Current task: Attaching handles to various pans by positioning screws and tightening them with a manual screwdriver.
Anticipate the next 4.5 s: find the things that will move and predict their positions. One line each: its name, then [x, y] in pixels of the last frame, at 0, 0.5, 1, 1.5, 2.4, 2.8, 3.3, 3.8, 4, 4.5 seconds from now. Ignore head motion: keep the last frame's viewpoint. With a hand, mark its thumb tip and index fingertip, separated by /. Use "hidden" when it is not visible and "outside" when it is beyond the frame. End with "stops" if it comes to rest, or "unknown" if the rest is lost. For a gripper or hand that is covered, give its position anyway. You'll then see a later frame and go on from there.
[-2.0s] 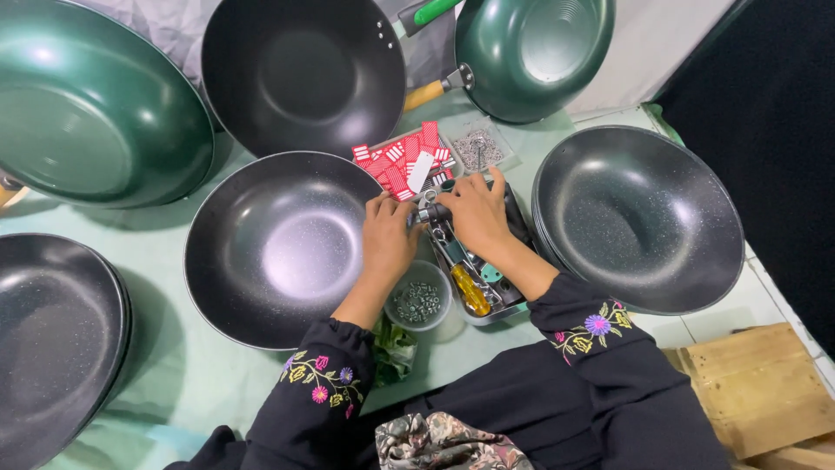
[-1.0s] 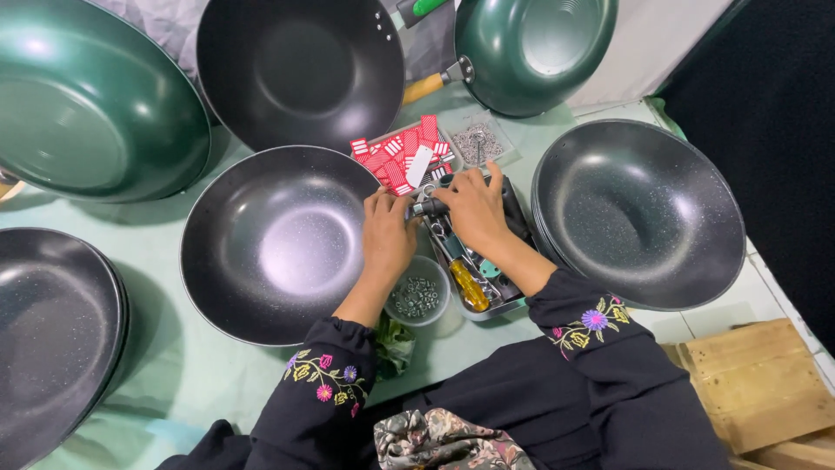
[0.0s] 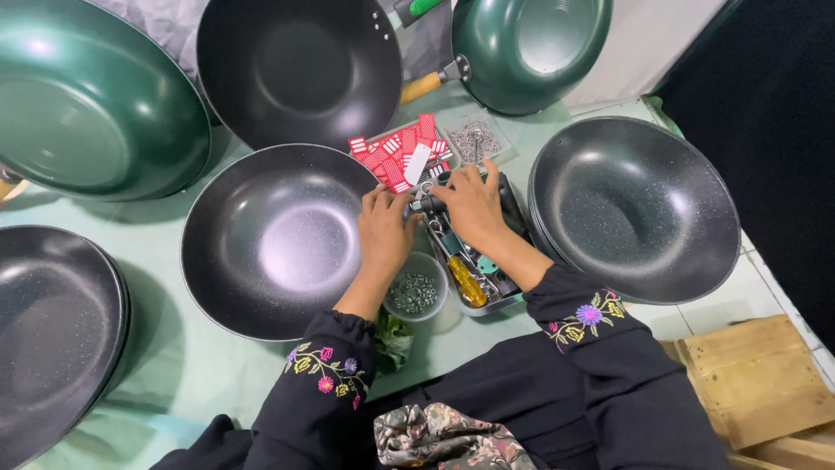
left hand: [423, 218]/[412, 202] [414, 222]/[408, 201] [415, 222]/[411, 202] [413, 229]/[407, 197] [443, 246]/[443, 226] [445, 240]/[447, 236] [439, 236]/[440, 237] [434, 237]/[438, 235] stops
right hand: [452, 199]/[436, 192] [441, 200]/[426, 194] [443, 200]/[427, 194] [441, 202]/[424, 190] [481, 203]/[476, 196] [476, 246]/[469, 242] [462, 248]/[448, 228] stops

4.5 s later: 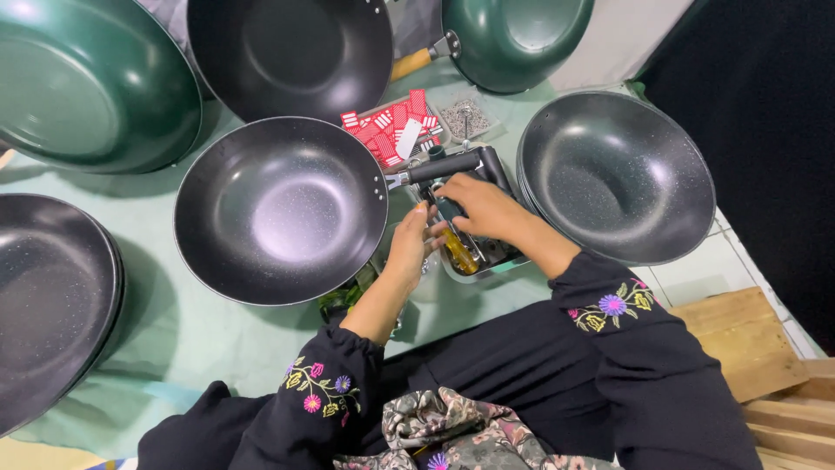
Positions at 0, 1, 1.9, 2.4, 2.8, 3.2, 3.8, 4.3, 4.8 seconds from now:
dark green handle end cap: [447, 209] [365, 232] [279, 215] [310, 227] [332, 226] [280, 214] [240, 210] [248, 213] [285, 204]
long metal eye bolt: [438, 196] [372, 205] [327, 206] [294, 224] [289, 230] [317, 209] [320, 197] [318, 198] [316, 204]
left hand: [420, 208]/[427, 203] [359, 248]/[363, 238] [259, 217]/[265, 209] [298, 231]/[248, 190] [341, 247]/[312, 208] [288, 222]/[265, 203] [225, 209]/[233, 199] [247, 212]/[231, 196] [249, 220]/[244, 189]
right hand: [458, 223]/[440, 196] [368, 231]/[372, 186] [386, 192]/[383, 176] [366, 212]/[360, 203] [362, 215]/[356, 206] [383, 193]/[377, 186] [400, 180]/[396, 173] [399, 180]/[394, 172] [384, 194]/[379, 186]

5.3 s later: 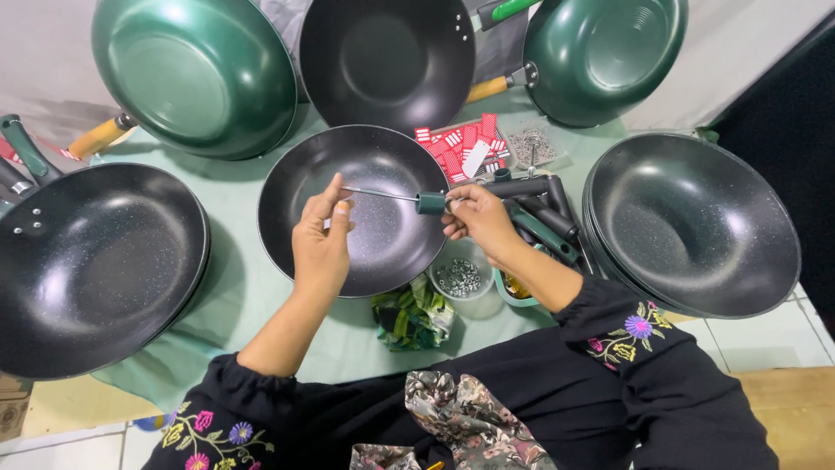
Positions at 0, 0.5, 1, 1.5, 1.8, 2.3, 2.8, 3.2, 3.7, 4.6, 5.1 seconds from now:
dark green handle end cap: [432, 204] [418, 209] [369, 217] [359, 199] [377, 198] [431, 209] [485, 191] [579, 172] [639, 166] [559, 176] [556, 174]
long metal eye bolt: [397, 197] [407, 211] [408, 206] [394, 208] [399, 206] [400, 207] [452, 201] [538, 179] [600, 173] [577, 172] [574, 171]
left hand: [342, 205]/[340, 175] [365, 242]/[362, 222] [355, 228]/[353, 216] [356, 210]/[348, 194] [366, 214]/[353, 185] [352, 206]/[355, 189] [402, 214]/[405, 207] [482, 212]/[480, 194] [482, 215]/[484, 182] [482, 204]/[483, 184] [483, 204]/[483, 183]
right hand: [452, 201]/[448, 195] [464, 184]/[457, 176] [460, 186]/[453, 179] [445, 214]/[436, 206] [446, 209]/[437, 202] [452, 205]/[443, 199] [502, 178]/[497, 176] [590, 166]/[596, 149] [657, 158]/[666, 143] [569, 168]/[576, 155] [567, 164]/[579, 153]

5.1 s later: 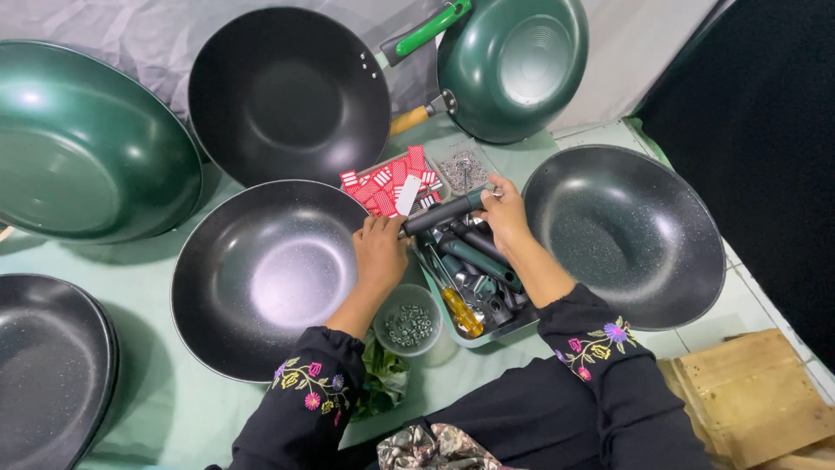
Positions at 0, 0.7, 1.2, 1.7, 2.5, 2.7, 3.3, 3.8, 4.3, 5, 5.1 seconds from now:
black cylindrical handle grip: [437, 214] [437, 214] [430, 215] [430, 214] [429, 214] [428, 215] [427, 212] [423, 209] stops
dark green handle end cap: [479, 197] [478, 197] [473, 198] [473, 197] [470, 198] [470, 198] [470, 195] [464, 191] stops
long metal eye bolt: [496, 192] [498, 189] [493, 191] [494, 190] [491, 190] [491, 190] [490, 185] [485, 180] [478, 173] stops
left hand: [410, 243]/[405, 222] [409, 241]/[404, 220] [406, 242]/[400, 219] [402, 242]/[398, 219] [403, 242]/[399, 220] [403, 242]/[399, 220] [400, 241]/[399, 218] [400, 236]/[394, 216] stops
right hand: [487, 187]/[498, 172] [489, 188]/[507, 174] [479, 185]/[495, 177] [499, 188]/[498, 175] [483, 192]/[497, 174] [497, 187]/[498, 174] [502, 180]/[489, 178] [493, 174]/[481, 173] [482, 167]/[472, 168] stops

